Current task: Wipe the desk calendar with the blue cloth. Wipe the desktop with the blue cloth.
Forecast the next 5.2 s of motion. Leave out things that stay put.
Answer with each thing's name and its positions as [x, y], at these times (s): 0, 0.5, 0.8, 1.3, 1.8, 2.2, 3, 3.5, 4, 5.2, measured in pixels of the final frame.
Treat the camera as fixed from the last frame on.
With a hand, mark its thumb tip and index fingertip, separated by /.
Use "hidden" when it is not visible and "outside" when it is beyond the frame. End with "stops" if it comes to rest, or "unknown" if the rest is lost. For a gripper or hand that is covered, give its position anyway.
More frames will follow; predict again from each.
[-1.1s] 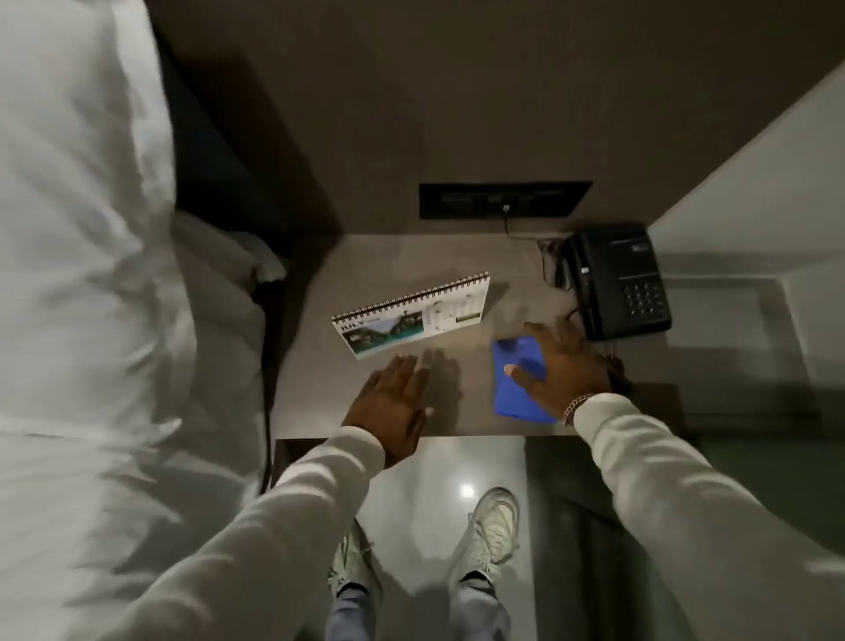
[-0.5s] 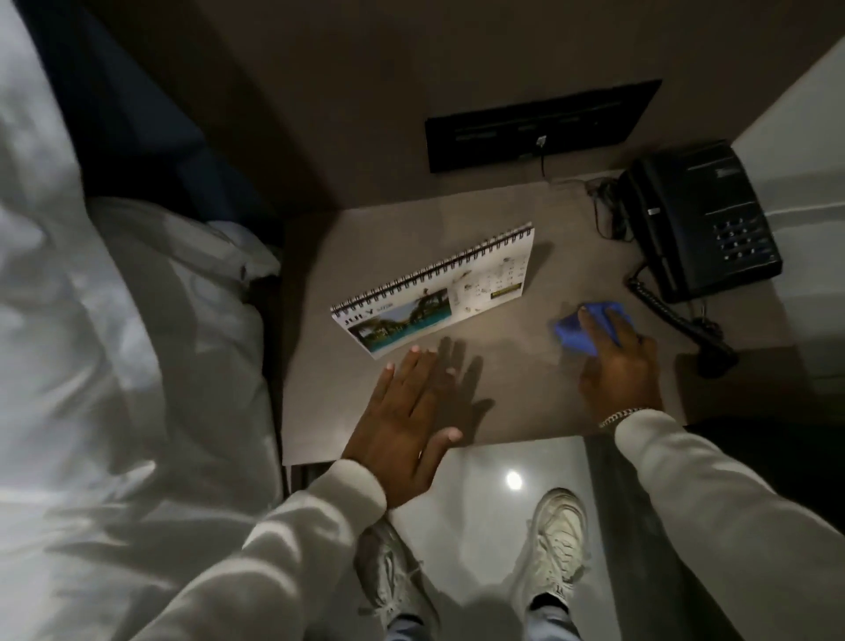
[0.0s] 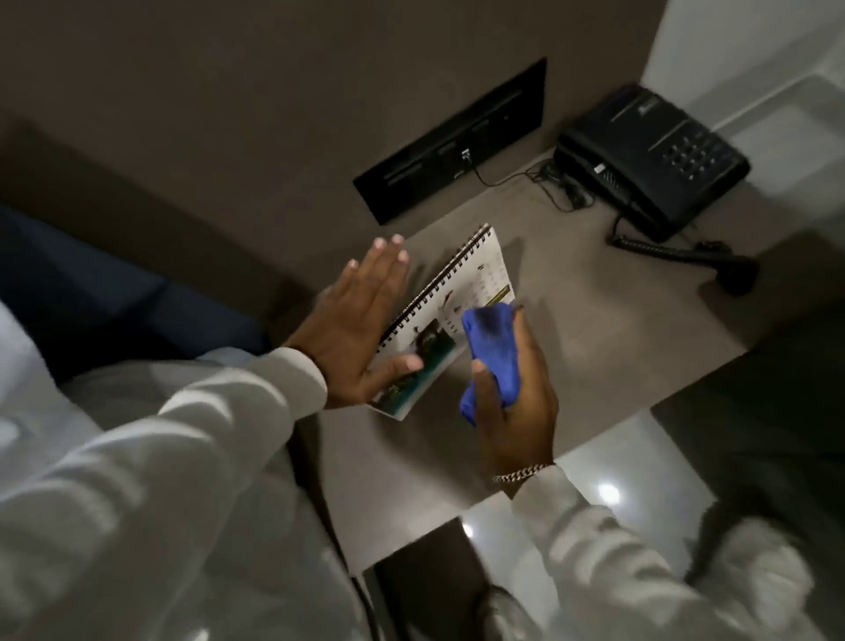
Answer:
blue cloth: [490, 357] [426, 364] [427, 363] [443, 350] [468, 319] [465, 318] [460, 324] [463, 334] [487, 296] [622, 300]
spiral-bound desk calendar: [438, 324] [445, 331] [443, 343] [447, 339] [447, 347] [444, 346] [444, 345] [444, 343] [439, 335] [443, 314]
left hand: [424, 352]/[400, 259] [428, 376]/[433, 275] [428, 387]/[441, 278] [428, 386]/[447, 280] [428, 383]/[448, 282] [428, 384]/[448, 284] [425, 374]/[447, 284] [428, 378]/[449, 282] [429, 366]/[449, 270] [422, 350]/[427, 269]
right hand: [485, 363]/[515, 308] [411, 379]/[452, 342] [411, 369]/[444, 331] [428, 349]/[462, 315] [465, 315]/[494, 282] [465, 312]/[488, 275] [455, 321]/[478, 287] [447, 320]/[484, 295] [483, 281]/[511, 259] [569, 329]/[578, 272]

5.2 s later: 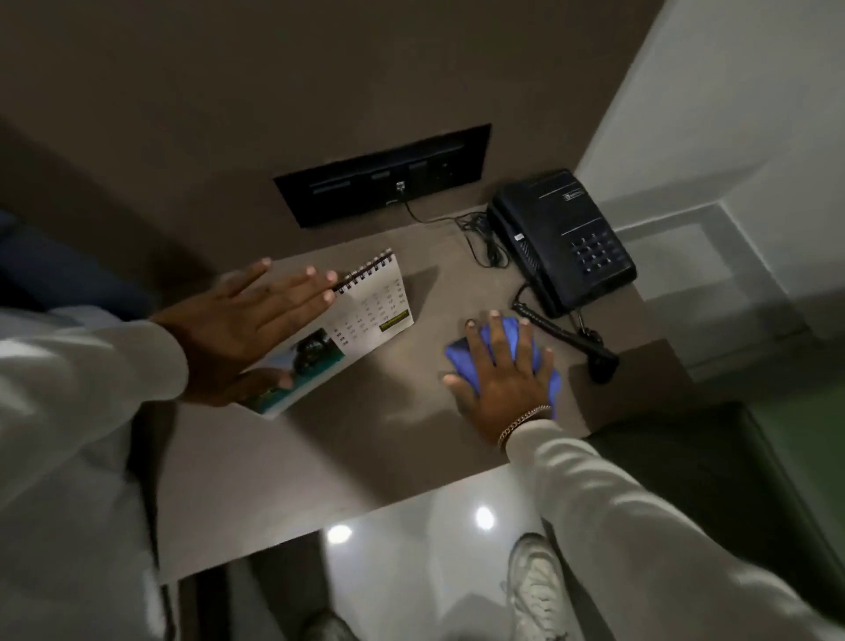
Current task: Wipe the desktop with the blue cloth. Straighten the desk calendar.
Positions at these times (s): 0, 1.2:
blue cloth: [502, 363] [471, 389]
spiral-bound desk calendar: [327, 337] [268, 274]
left hand: [293, 369]/[322, 289] [121, 243]/[155, 264]
right hand: [451, 378]/[474, 326] [372, 194]/[398, 186]

